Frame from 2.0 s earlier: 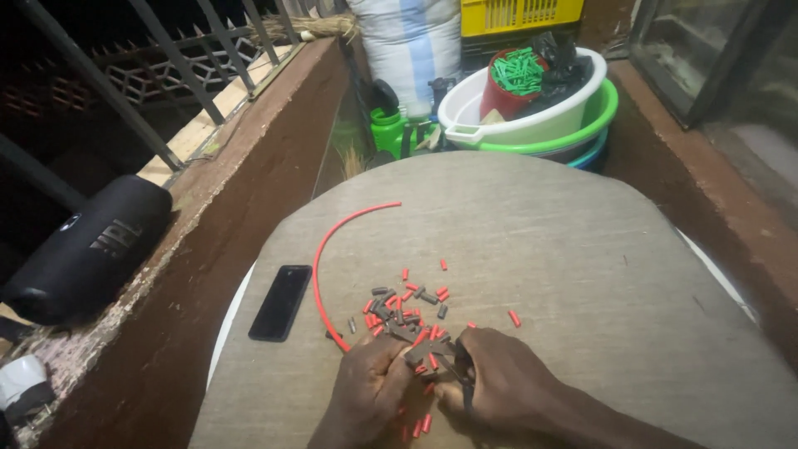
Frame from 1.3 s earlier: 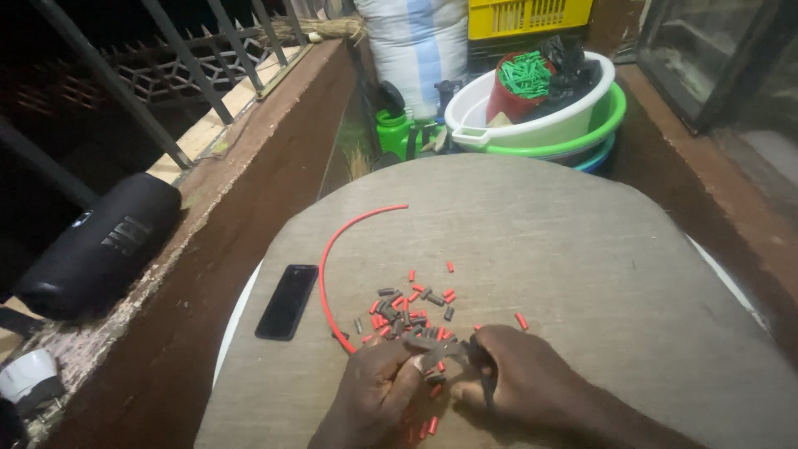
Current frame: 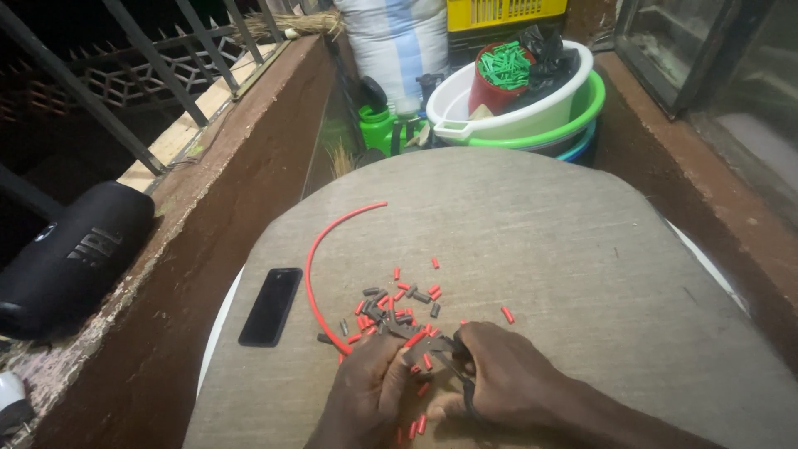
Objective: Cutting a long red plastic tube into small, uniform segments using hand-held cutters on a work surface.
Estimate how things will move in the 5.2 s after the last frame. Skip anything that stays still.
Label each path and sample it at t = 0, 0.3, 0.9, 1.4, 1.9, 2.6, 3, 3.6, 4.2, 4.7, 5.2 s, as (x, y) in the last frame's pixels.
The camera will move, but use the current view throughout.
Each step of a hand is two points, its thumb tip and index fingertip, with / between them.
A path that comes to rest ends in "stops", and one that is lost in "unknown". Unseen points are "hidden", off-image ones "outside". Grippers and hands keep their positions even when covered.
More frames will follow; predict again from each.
black-handled metal cutters: (449, 358) (445, 358) (443, 357) (445, 362) (445, 363) (458, 336) (453, 354) (450, 357) (446, 359) (447, 364) (445, 367)
left hand: (410, 351)/(414, 369) (400, 353)/(400, 374) (415, 355)/(397, 391) (405, 360)/(393, 392) (408, 359)/(414, 386) (387, 348)/(405, 338) (403, 356)/(425, 364) (408, 356)/(412, 370) (420, 359)/(397, 395) (421, 361)/(398, 399) (417, 359)/(405, 402)
right hand: (430, 408)/(471, 370) (421, 386)/(467, 379) (427, 403)/(465, 378) (431, 383)/(467, 376) (442, 384)/(465, 376) (446, 393)/(480, 359) (444, 412)/(468, 370) (431, 412)/(472, 372) (443, 423)/(464, 375) (441, 395)/(467, 375) (442, 395)/(469, 381)

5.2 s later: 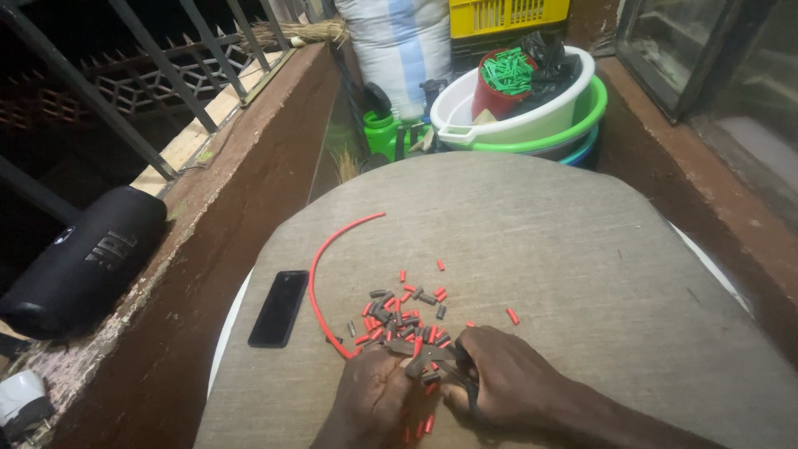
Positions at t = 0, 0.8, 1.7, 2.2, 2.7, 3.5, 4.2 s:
black-handled metal cutters: (449, 363) (447, 361) (467, 336) (455, 351) (449, 357) (449, 360) (445, 364)
left hand: (422, 353)/(410, 395) (410, 359)/(393, 391) (387, 356)/(412, 333) (413, 353)/(420, 360) (408, 347)/(405, 376) (411, 359)/(405, 386) (407, 362)/(398, 391)
right hand: (446, 390)/(473, 376) (445, 383)/(470, 374) (460, 394)/(491, 367) (447, 410)/(471, 365) (434, 409)/(465, 382) (433, 413)/(465, 377) (443, 391)/(470, 381)

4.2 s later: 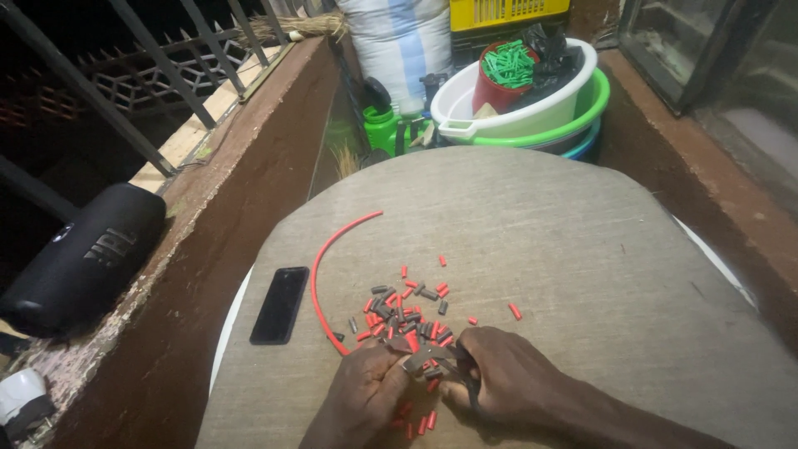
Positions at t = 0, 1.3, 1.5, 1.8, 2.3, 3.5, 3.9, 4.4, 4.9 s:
black-handled metal cutters: (451, 360) (463, 349) (462, 348) (459, 348) (458, 353) (463, 344) (464, 341) (460, 347) (455, 349)
left hand: (413, 359)/(404, 388) (421, 344)/(428, 358) (420, 346)/(424, 364) (410, 343)/(413, 364) (412, 354)/(407, 381) (409, 350)/(435, 351) (413, 344)/(417, 358) (419, 346)/(421, 365) (406, 344)/(397, 369)
right hand: (449, 387)/(476, 378) (452, 413)/(480, 369) (445, 413)/(480, 364) (432, 386)/(479, 369) (441, 411)/(482, 364) (453, 376)/(486, 361) (453, 396)/(478, 347) (440, 414)/(470, 350) (443, 385)/(472, 367)

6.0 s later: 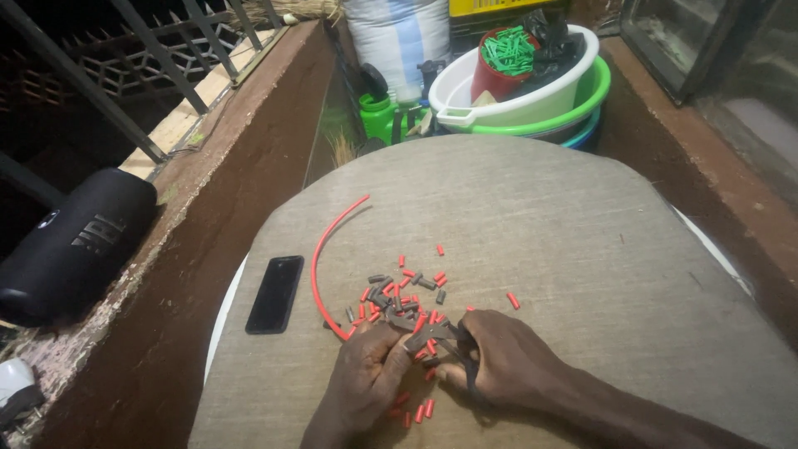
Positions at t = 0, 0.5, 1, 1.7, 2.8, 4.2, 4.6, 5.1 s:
black-handled metal cutters: (451, 342) (453, 342) (453, 346) (463, 334) (458, 340) (450, 343) (462, 326) (461, 336)
left hand: (414, 337)/(413, 362) (425, 340)/(418, 371) (414, 343)/(406, 372) (392, 353)/(426, 332) (420, 340)/(420, 359) (413, 341)/(409, 368) (397, 336)/(418, 329) (419, 338)/(426, 355)
right hand: (438, 368)/(475, 359) (440, 402)/(468, 353) (451, 375)/(475, 355) (454, 378)/(489, 355) (443, 411)/(474, 351) (439, 371)/(473, 361) (450, 380)/(484, 349) (448, 402)/(473, 348)

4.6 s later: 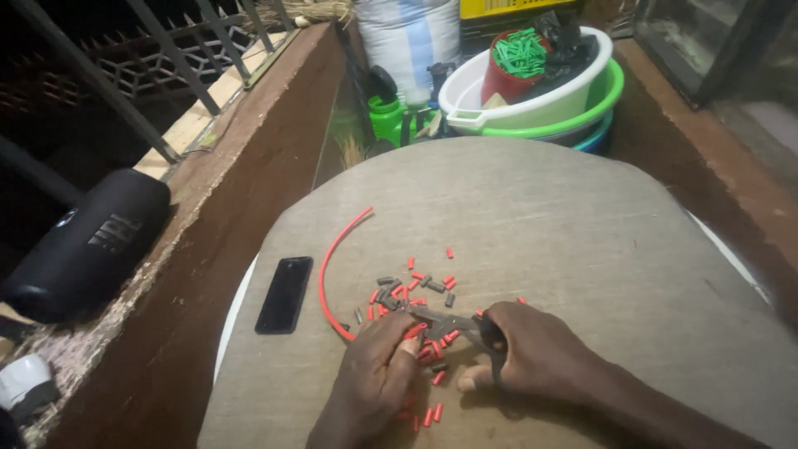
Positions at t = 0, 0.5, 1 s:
left hand: (407, 340)/(429, 334) (429, 343)/(436, 360) (432, 344)/(430, 370)
right hand: (460, 386)/(495, 355) (459, 409)/(484, 354) (455, 411)/(488, 359)

